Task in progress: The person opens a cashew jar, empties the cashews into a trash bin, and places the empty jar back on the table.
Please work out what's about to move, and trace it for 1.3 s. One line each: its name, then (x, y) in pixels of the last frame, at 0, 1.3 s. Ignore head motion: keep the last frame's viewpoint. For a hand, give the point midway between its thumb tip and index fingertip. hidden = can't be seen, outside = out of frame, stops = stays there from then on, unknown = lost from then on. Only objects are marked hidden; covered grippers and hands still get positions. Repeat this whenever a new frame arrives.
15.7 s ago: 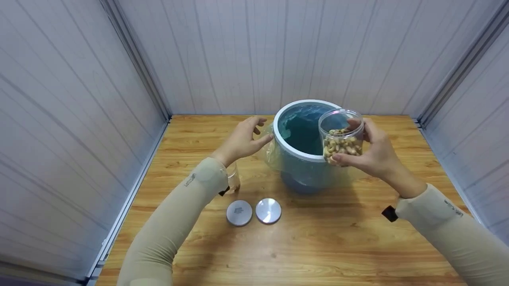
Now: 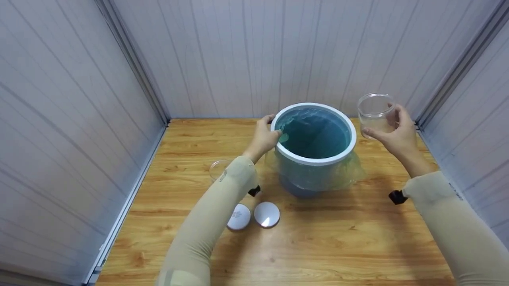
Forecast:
clear plastic cashew jar: (377, 117) (374, 143)
right hand: (373, 115) (369, 144)

